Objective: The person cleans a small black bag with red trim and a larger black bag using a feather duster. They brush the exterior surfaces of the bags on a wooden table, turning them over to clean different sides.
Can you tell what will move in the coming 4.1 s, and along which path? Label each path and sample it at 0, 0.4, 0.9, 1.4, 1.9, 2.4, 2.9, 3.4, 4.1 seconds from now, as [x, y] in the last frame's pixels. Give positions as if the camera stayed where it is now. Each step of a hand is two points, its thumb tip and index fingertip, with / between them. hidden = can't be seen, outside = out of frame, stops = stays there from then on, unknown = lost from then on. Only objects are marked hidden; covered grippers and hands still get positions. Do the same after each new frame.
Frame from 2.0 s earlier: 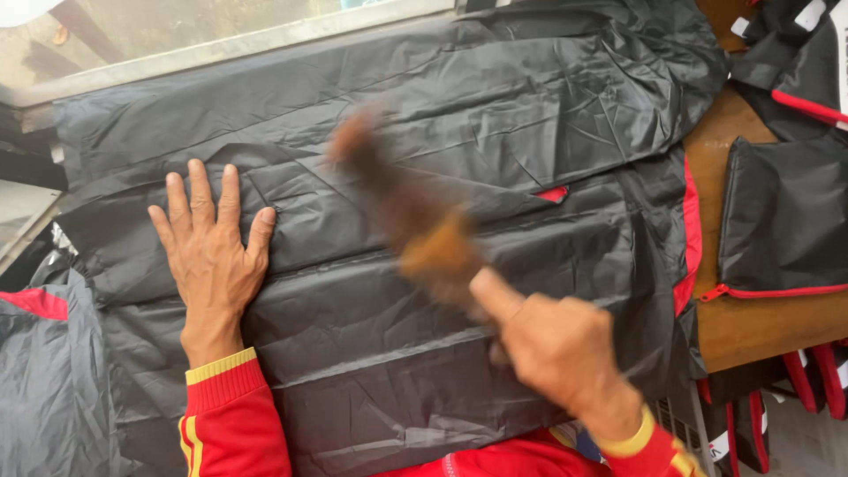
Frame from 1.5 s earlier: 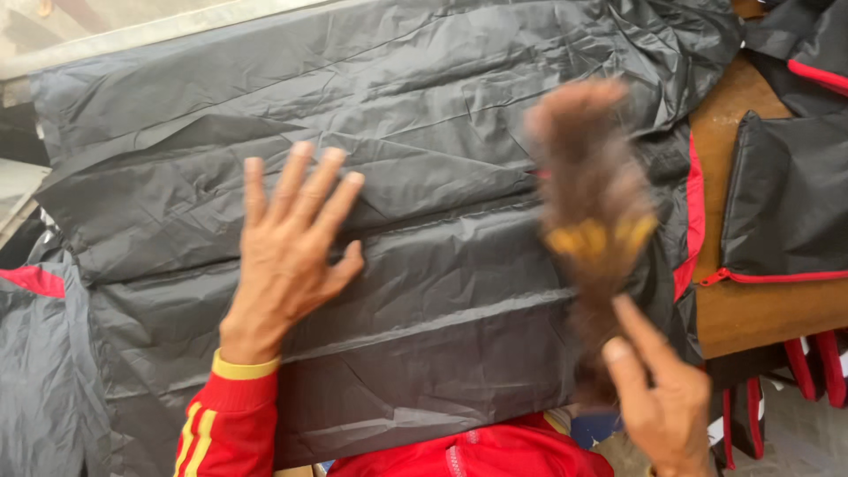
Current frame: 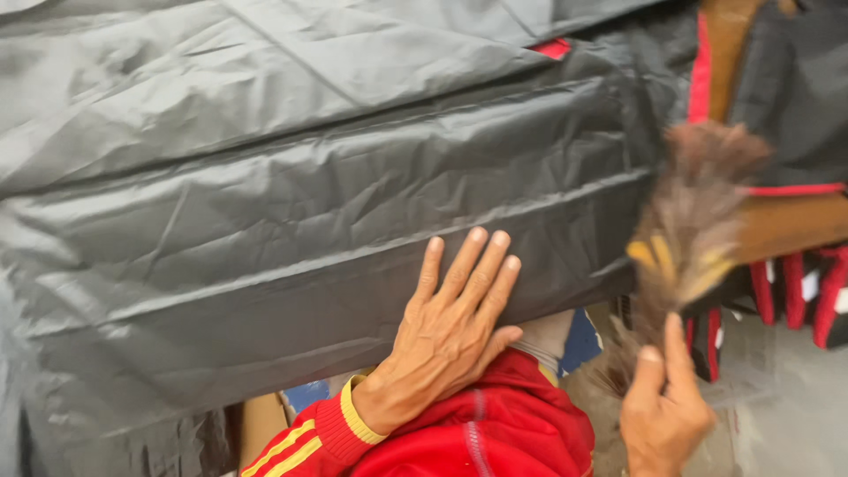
brown and yellow feather duster: [678, 262] [316, 324] [137, 338] [209, 304] [529, 166] [506, 164] [325, 211] [352, 189] [425, 235]
large black nylon bag with red trim: [344, 139] [344, 139] [344, 139] [344, 139] [344, 139] [344, 139] [325, 82] [321, 80] [376, 123]
left hand: [521, 336]/[517, 268] [280, 378]/[234, 315] outside [103, 426]/[40, 394] [189, 307]/[65, 291] [243, 95]/[258, 81] [217, 68]/[225, 76] [203, 46]/[216, 54] [276, 128]/[269, 86]
right hand: [653, 359]/[672, 330] [424, 369]/[378, 354] [277, 361]/[215, 361] [323, 356]/[273, 349] [570, 273]/[548, 234] [506, 271]/[516, 209] [360, 326]/[312, 277] [418, 287]/[371, 249] [498, 302]/[465, 263]

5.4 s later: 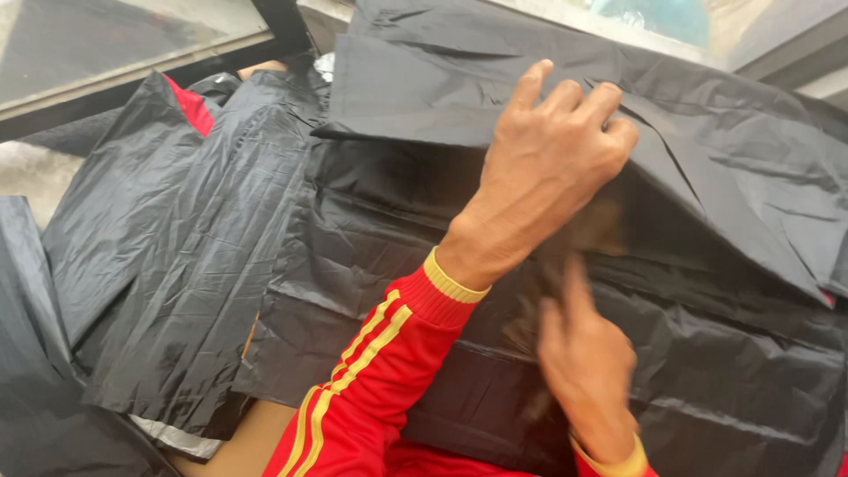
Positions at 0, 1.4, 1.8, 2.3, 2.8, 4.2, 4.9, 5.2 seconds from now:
brown and yellow feather duster: [594, 231] [375, 176] outside [730, 236] [777, 261] [490, 82] [411, 139] [521, 84]
large black nylon bag with red trim: [610, 245] [601, 245] [571, 245] [599, 248] stops
left hand: [586, 129]/[596, 160] [568, 173]/[578, 167] [511, 205]/[538, 201] [738, 254]/[772, 192] [696, 236]/[749, 181] [428, 46]/[446, 3] [258, 103]/[272, 61] [483, 38]/[478, 14]
right hand: [550, 313]/[567, 259] [515, 267]/[503, 257] [795, 414]/[821, 382] [734, 357]/[757, 310] [791, 375]/[797, 329] [513, 192]/[508, 152] [456, 232]/[435, 197] [557, 193]/[556, 152]

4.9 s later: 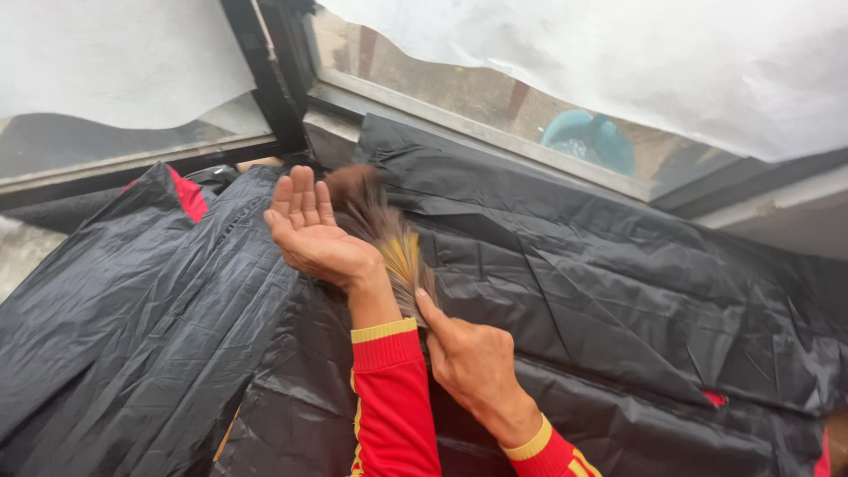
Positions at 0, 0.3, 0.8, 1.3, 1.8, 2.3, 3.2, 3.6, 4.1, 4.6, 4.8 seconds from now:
brown and yellow feather duster: [399, 254] [489, 214] [808, 380] outside outside outside hidden hidden outside outside [639, 296]
large black nylon bag with red trim: [556, 344] [556, 344] [556, 344] [557, 355] [649, 381] [547, 353] [592, 379] [564, 366] [533, 343] stops
left hand: [273, 225]/[288, 190] [459, 185]/[456, 165] [525, 237]/[512, 172] [523, 219]/[525, 198] [576, 384]/[567, 389] outside outside outside [667, 412]/[677, 346] [683, 405]/[676, 327] [636, 367]/[631, 316]
right hand: [436, 335]/[418, 304] [520, 302]/[518, 267] [779, 471]/[798, 446] outside outside outside unknown

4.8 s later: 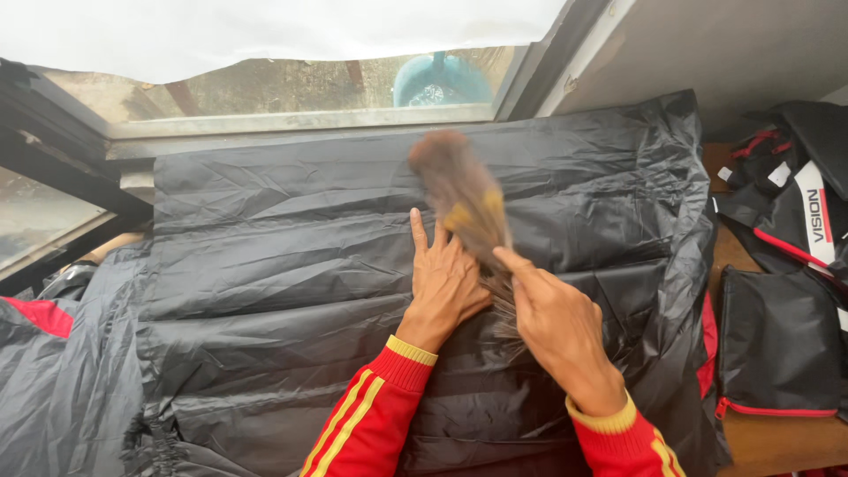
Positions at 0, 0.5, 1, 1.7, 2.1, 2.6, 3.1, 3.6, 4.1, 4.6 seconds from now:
brown and yellow feather duster: [474, 215] [603, 188] [663, 186] [595, 205] [648, 209] [507, 206] [422, 183] [386, 176] [267, 173] [337, 236]
left hand: [508, 279]/[491, 233] [591, 247]/[573, 196] [614, 258]/[596, 206] [595, 262]/[588, 207] [553, 256]/[538, 205] [505, 266]/[470, 214] [438, 264]/[376, 209] [215, 224]/[203, 209] [120, 283]/[128, 259] [32, 314]/[62, 272]
right hand: [532, 287]/[510, 252] [626, 272]/[622, 236] [659, 264]/[664, 234] [606, 297]/[609, 256] [636, 291]/[655, 258] [554, 284]/[544, 240] [473, 267]/[457, 225] [417, 252]/[414, 213] [303, 261]/[293, 222] [370, 335]/[365, 282]

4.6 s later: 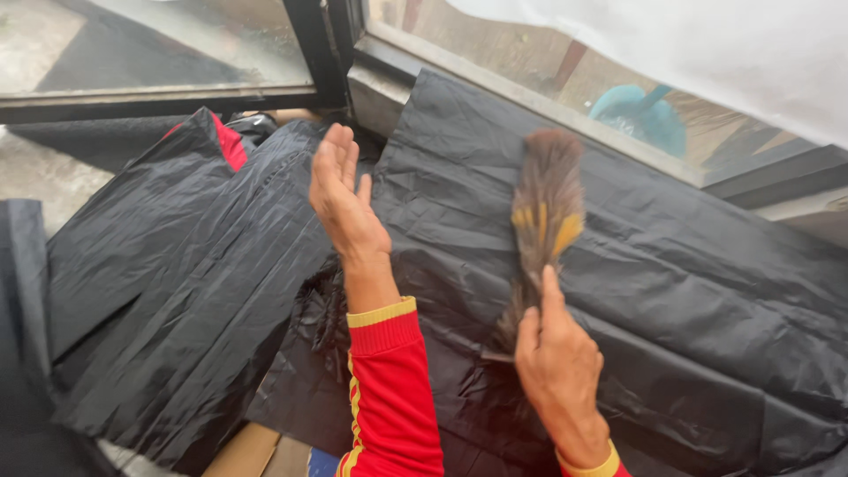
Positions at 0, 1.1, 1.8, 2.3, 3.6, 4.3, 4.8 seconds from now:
brown and yellow feather duster: [546, 223] [658, 292] [804, 382] [813, 412] [613, 259] [791, 429] [761, 348]
left hand: [326, 160]/[341, 135] [486, 296]/[446, 194] [558, 336]/[597, 241] [669, 387]/[692, 321] [541, 185]/[521, 136] [583, 339]/[613, 241] [569, 391]/[622, 266]
right hand: [529, 324]/[544, 275] [618, 381]/[634, 341] [740, 474]/[770, 438] outside/[775, 459] [630, 375]/[632, 330] outside [725, 444]/[743, 409]

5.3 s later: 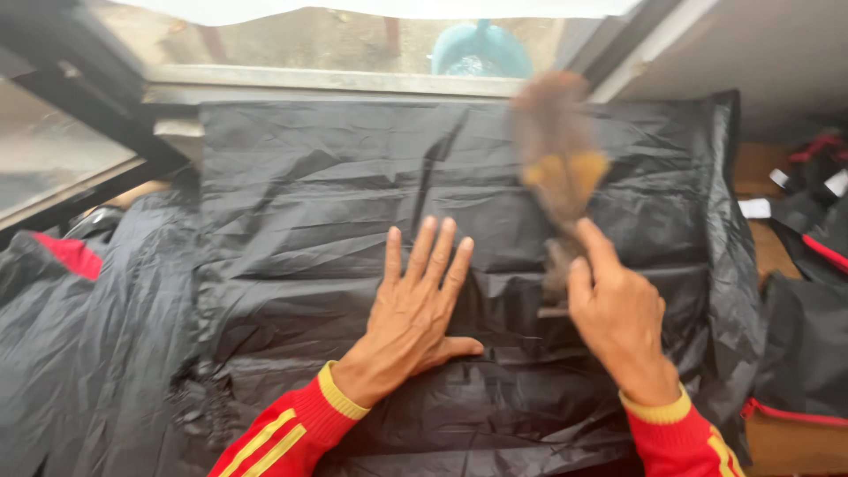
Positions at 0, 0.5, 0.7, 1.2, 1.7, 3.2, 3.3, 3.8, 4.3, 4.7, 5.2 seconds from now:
brown and yellow feather duster: [563, 172] [250, 265] [231, 246] [213, 216] [293, 198] [474, 290] [640, 273] outside outside [769, 216] [630, 225]
large black nylon bag with red trim: [470, 298] [470, 298] [470, 298] [470, 298] [470, 298] [470, 298] [470, 298] [472, 287] [480, 292] [465, 300] [506, 309]
left hand: [481, 358]/[473, 247] [215, 282]/[184, 251] [189, 293]/[151, 263] [213, 286]/[169, 256] [278, 285]/[215, 252] [360, 424]/[335, 340] outside/[415, 433] outside [286, 301]/[288, 282] [263, 318]/[248, 268] [455, 258]/[450, 224]
right hand: [578, 280]/[578, 234] [339, 338]/[300, 302] [332, 310]/[299, 276] [302, 287]/[283, 256] [383, 284]/[358, 246] [539, 412]/[533, 384] [650, 402]/[665, 396] [739, 406]/[761, 393] outside [719, 308]/[730, 296] [650, 326]/[660, 295]

